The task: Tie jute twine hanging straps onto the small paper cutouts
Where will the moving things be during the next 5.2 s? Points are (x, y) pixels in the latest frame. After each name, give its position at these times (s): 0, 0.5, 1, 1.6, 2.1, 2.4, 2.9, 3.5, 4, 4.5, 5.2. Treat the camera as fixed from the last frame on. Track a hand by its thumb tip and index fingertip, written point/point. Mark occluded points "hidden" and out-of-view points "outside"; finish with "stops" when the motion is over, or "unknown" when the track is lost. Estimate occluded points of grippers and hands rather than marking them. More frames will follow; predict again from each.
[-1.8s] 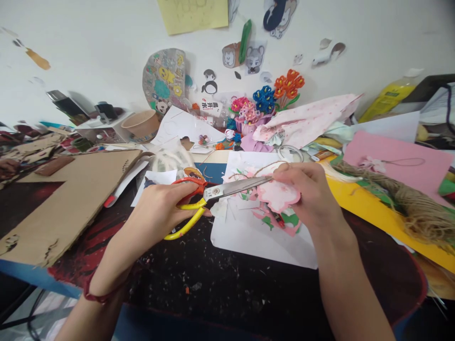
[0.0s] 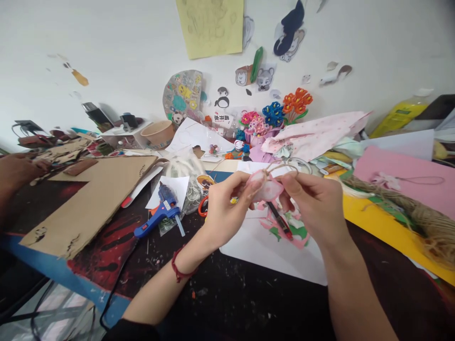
pink cartoon paper cutout with twine loop: (266, 188) (262, 195) (262, 196) (263, 197) (267, 193) (267, 192) (263, 189) (262, 189) (275, 172) (317, 67) (292, 106)
left hand: (262, 182)/(258, 192) (257, 180)/(256, 193) (260, 181)/(258, 199) (262, 182)/(260, 202) (282, 209)/(258, 201) (263, 192)/(266, 189) (261, 198)/(264, 194) (257, 188)/(256, 187) (268, 172)/(255, 183) (304, 89)/(282, 114) (291, 113)/(276, 115)
right hand: (280, 176)/(282, 202) (284, 172)/(280, 192) (270, 188)/(271, 193) (272, 190)/(275, 194) (275, 184)/(278, 192) (269, 189)/(274, 196) (267, 195)/(272, 200) (273, 188)/(275, 196) (278, 120)/(261, 125) unknown

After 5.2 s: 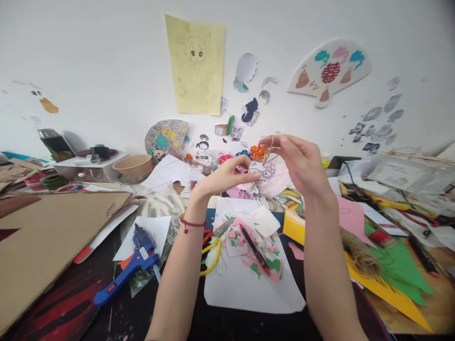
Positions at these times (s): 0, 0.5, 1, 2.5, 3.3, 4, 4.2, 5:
pink cartoon paper cutout with twine loop: (262, 171) (270, 172) (268, 173) (256, 162) (267, 172) (268, 168) (264, 170) (267, 157)
left hand: (262, 175)/(252, 173) (266, 171)/(262, 168) (266, 172)/(261, 173) (269, 154)/(254, 155) (278, 146)/(263, 159) (271, 163)/(262, 162) (267, 163)/(256, 161) (258, 157)/(259, 140)
right hand: (282, 137)/(267, 142) (293, 131)/(270, 138) (291, 136)/(270, 141) (255, 167)/(255, 161) (262, 171)/(263, 175) (265, 161)/(264, 171) (263, 162)/(260, 168) (269, 152)/(267, 153)

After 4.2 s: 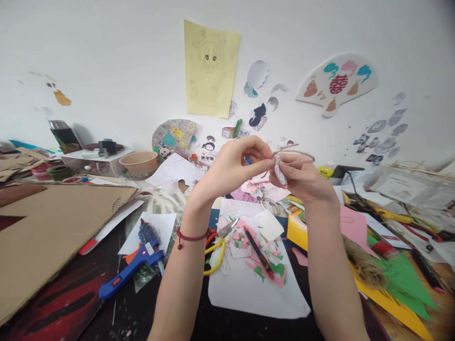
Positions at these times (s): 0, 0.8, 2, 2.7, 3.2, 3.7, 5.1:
pink cartoon paper cutout with twine loop: (279, 171) (283, 159) (284, 166) (294, 172) (295, 168) (293, 169) (298, 172)
left hand: (286, 164)/(273, 162) (274, 158)/(277, 142) (290, 152)/(276, 167) (303, 145)/(286, 157) (297, 167)/(284, 166) (304, 159)/(287, 160) (304, 165)/(292, 162)
right hand: (279, 163)/(274, 169) (285, 154)/(282, 155) (287, 157)/(284, 164) (282, 164)/(290, 175) (285, 157)/(288, 169) (285, 153)/(287, 171) (292, 157)/(293, 171)

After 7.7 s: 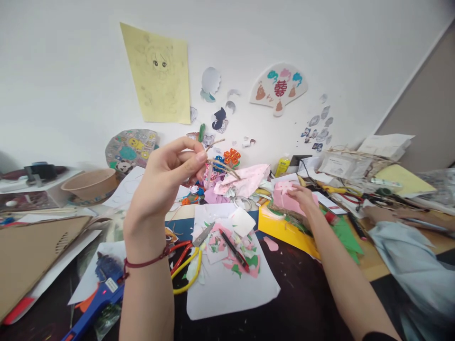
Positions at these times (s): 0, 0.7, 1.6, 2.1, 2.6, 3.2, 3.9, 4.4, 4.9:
pink cartoon paper cutout with twine loop: (204, 170) (201, 159) (206, 154) (201, 154) (208, 157) stops
pink paper flower with twine loop and white tassel: (290, 189) (245, 163) (240, 170) (240, 170) (238, 169) (239, 170) (240, 170) (259, 162) (275, 181)
left hand: (211, 156)/(205, 161) (205, 142)/(201, 148) (201, 139)/(201, 145) (197, 138)/(198, 145) (202, 139)/(204, 150) (204, 141)/(205, 150) (205, 142)/(205, 150) stops
right hand: (288, 181)/(287, 178) (255, 154)/(253, 146) (257, 159)/(254, 151) (256, 161)/(253, 154) (253, 160)/(250, 154) (254, 161)/(250, 154) (254, 161)/(251, 155) (272, 150)/(271, 142) (280, 174)/(277, 175)

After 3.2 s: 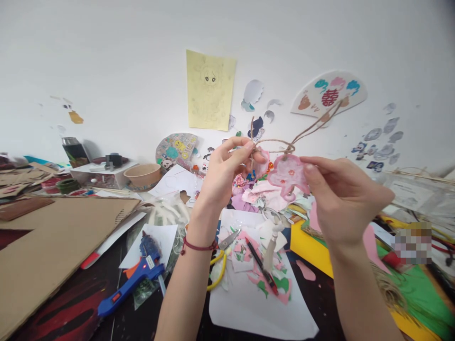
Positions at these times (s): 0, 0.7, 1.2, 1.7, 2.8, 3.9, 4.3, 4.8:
pink cartoon paper cutout with twine loop: (259, 158) (260, 160) (259, 160) (260, 160) (297, 185) (288, 185) stops
pink paper flower with twine loop and white tassel: (289, 174) (290, 175) (311, 169) (317, 198) (307, 214) stops
left hand: (257, 142)/(255, 151) (257, 143)/(256, 151) (258, 142)/(254, 150) (260, 144)/(255, 152) (284, 170)/(277, 173) (311, 199)/(295, 176) (312, 190)/(299, 176) (314, 190)/(299, 176)
right hand: (307, 167)/(306, 159) (309, 167)/(307, 160) (332, 158)/(331, 149) (325, 190)/(320, 191) (322, 152)/(314, 178) (313, 161)/(285, 168) (333, 156)/(305, 170) (330, 157)/(305, 171)

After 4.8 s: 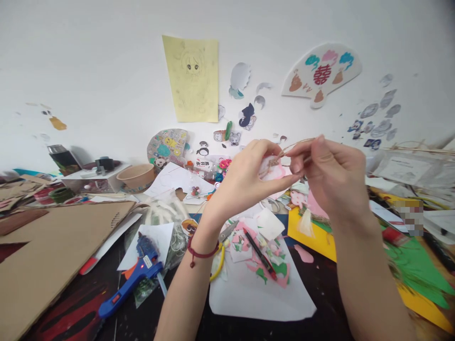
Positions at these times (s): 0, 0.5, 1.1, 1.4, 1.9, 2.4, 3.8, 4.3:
left hand: (301, 174)/(285, 161) (298, 171)/(281, 154) (300, 178)/(281, 155) (303, 176)/(280, 155) (297, 171)/(277, 155) (297, 175)/(282, 154) (270, 155)/(261, 164) (265, 154)/(257, 161)
right hand: (314, 137)/(289, 155) (292, 160)/(302, 144) (284, 164)/(288, 165) (282, 162)/(287, 164) (282, 162)/(288, 163) (284, 156)/(289, 160) (271, 160)/(272, 158) (272, 160)/(271, 171)

